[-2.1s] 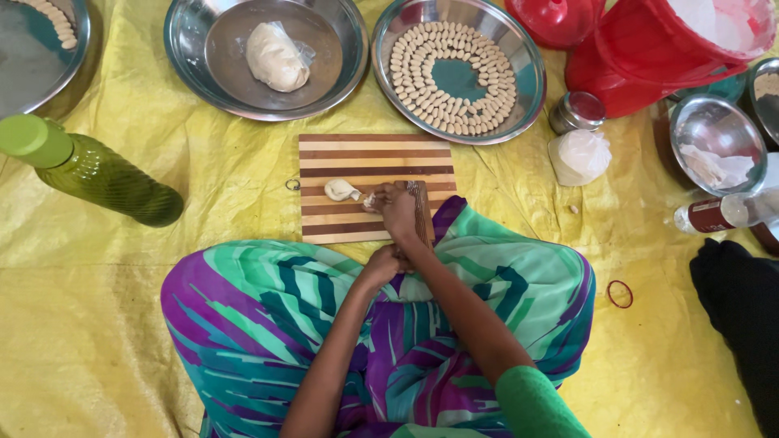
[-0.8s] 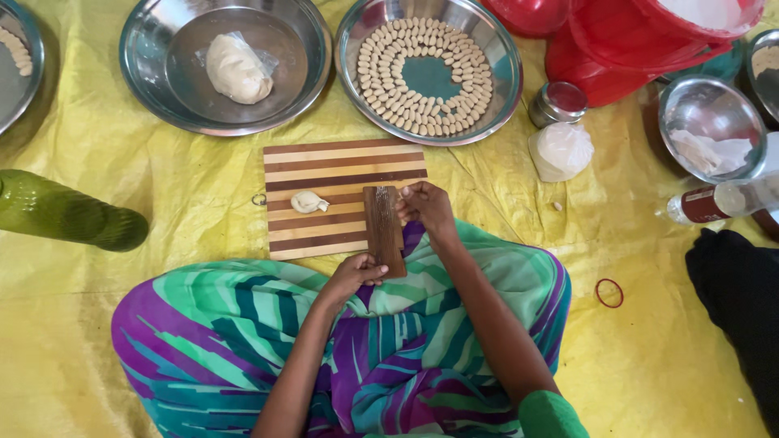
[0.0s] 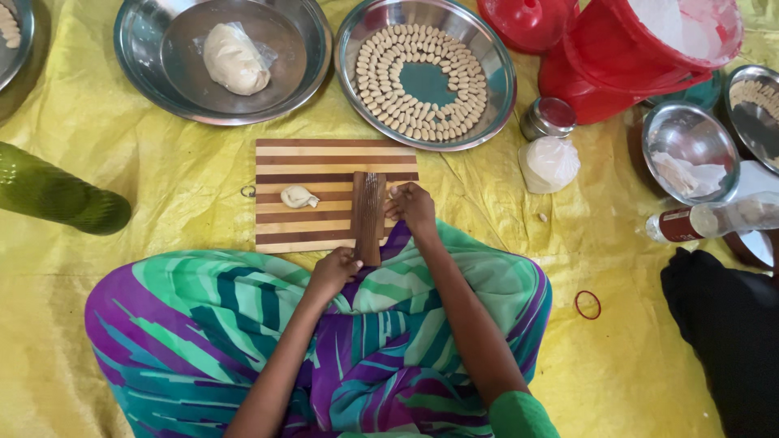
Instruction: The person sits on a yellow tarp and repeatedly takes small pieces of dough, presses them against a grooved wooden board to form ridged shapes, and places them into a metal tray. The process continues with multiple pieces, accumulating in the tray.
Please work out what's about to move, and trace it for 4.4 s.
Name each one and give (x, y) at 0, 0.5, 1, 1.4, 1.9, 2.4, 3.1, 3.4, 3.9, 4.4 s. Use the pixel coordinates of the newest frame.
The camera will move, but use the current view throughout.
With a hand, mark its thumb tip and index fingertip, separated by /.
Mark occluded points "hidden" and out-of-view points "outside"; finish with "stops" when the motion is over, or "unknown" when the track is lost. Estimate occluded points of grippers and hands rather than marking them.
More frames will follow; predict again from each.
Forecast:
tiny dough piece: (392, 192) (394, 196) (393, 201) (395, 202) (394, 198) (339, 234) (311, 217) (329, 225) (385, 204) (386, 200)
left hand: (361, 261)/(352, 254) (460, 342)/(467, 318) (400, 272)/(398, 265) (430, 293)/(430, 282) (342, 254)/(335, 244) (337, 233)/(340, 228) (308, 223)/(307, 215) (325, 224)/(323, 218) (365, 255)/(352, 247) (364, 251)/(364, 247)
right hand: (392, 192)/(393, 195) (394, 195)/(396, 199) (397, 203)/(389, 196) (399, 198)/(393, 197) (392, 200)/(392, 198) (343, 233)/(343, 225) (313, 185)/(306, 180) (335, 225)/(333, 215) (382, 206)/(379, 203) (383, 202)/(381, 203)

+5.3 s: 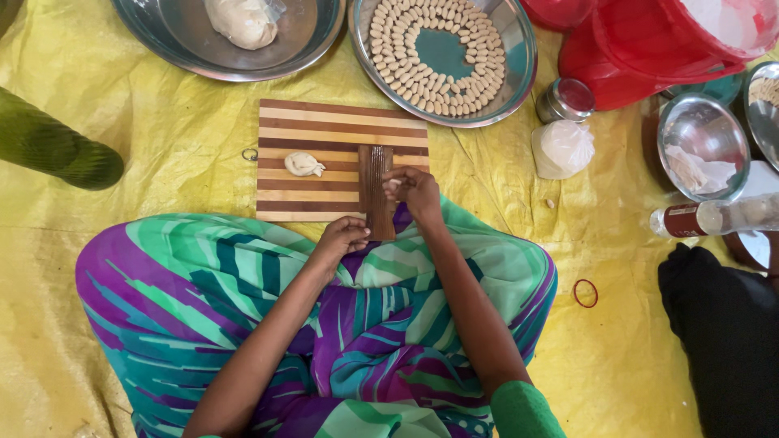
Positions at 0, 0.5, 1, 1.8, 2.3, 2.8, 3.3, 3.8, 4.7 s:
grooved wooden board: (376, 193) (376, 193) (376, 193) (378, 205) (375, 200) (376, 200) (376, 201) (377, 199) (382, 209)
tiny dough piece: (394, 183) (387, 180) (389, 180) (381, 187) (377, 174) (379, 158) (376, 155) (383, 129) (457, 78)
left hand: (367, 231)/(366, 228) (366, 231)/(365, 227) (366, 231)/(365, 227) (377, 237)/(370, 245) (373, 231)/(364, 237) (373, 232)/(363, 239) (373, 233)/(365, 239) (376, 231)/(368, 236) (382, 236)/(378, 240)
right hand: (390, 183)/(387, 179) (392, 179)/(388, 178) (393, 185)/(393, 174) (375, 194)/(380, 185) (382, 167)/(390, 156) (386, 148)/(386, 147) (377, 160)/(379, 150) (392, 130)/(388, 124) (461, 72)/(457, 68)

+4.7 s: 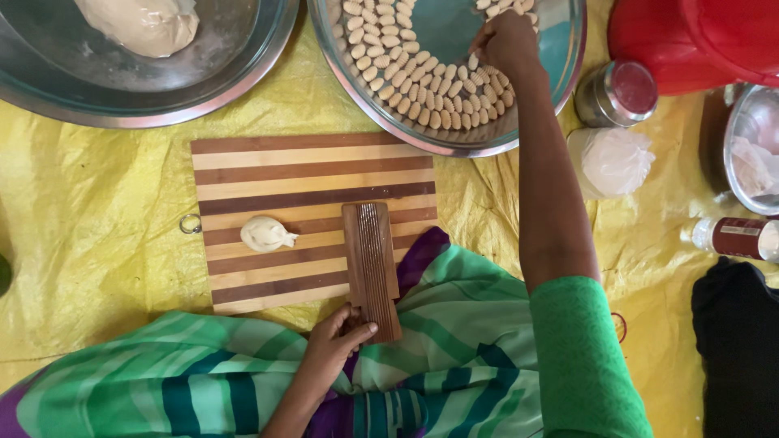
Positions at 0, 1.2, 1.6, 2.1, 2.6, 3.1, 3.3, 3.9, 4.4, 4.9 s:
grooved wooden board: (371, 270) (379, 264) (380, 267) (378, 261) (377, 273) (371, 293) stops
small dough lump: (265, 234) (259, 243) (262, 247) (272, 243) (278, 248) (306, 284) (287, 267) (281, 260) (257, 214) (243, 220)
tiny dough piece: (473, 61) (473, 92) stops
tiny dough piece: hidden hidden hidden hidden hidden hidden hidden (311, 262) (384, 215) (389, 207)
left hand: (372, 325)/(367, 324) (375, 340)/(366, 333) (371, 349)/(371, 337) (363, 343)/(365, 337) (351, 354)/(350, 349) (322, 290)/(321, 277) (308, 272)/(311, 264) (299, 259)/(301, 257) (261, 227)/(255, 211) (253, 220)/(256, 214)
right hand: (481, 51)/(475, 44) (283, 264)/(277, 247) (291, 267)/(273, 255) (296, 272)/(286, 236) (311, 280)/(306, 267) (315, 294)/(303, 278) (312, 278)/(308, 264) (309, 275)/(306, 256) (388, 214)/(387, 204) (386, 211)/(395, 200)

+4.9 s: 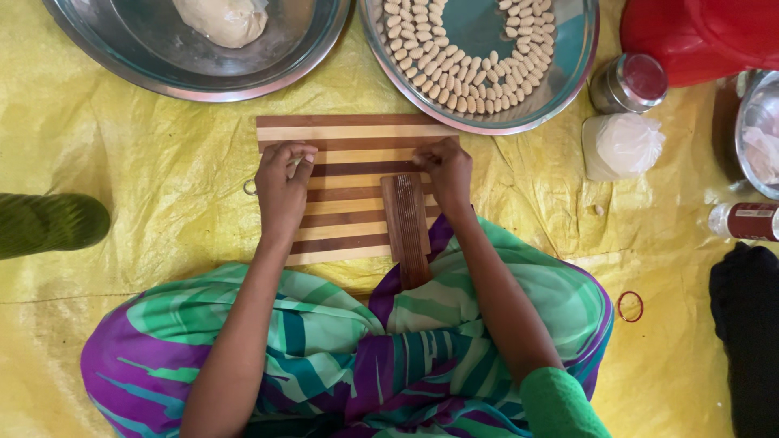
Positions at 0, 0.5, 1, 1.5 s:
tiny dough piece: (419, 157) (424, 147) stops
right hand: (416, 161)/(425, 151) (425, 145)/(423, 141) stops

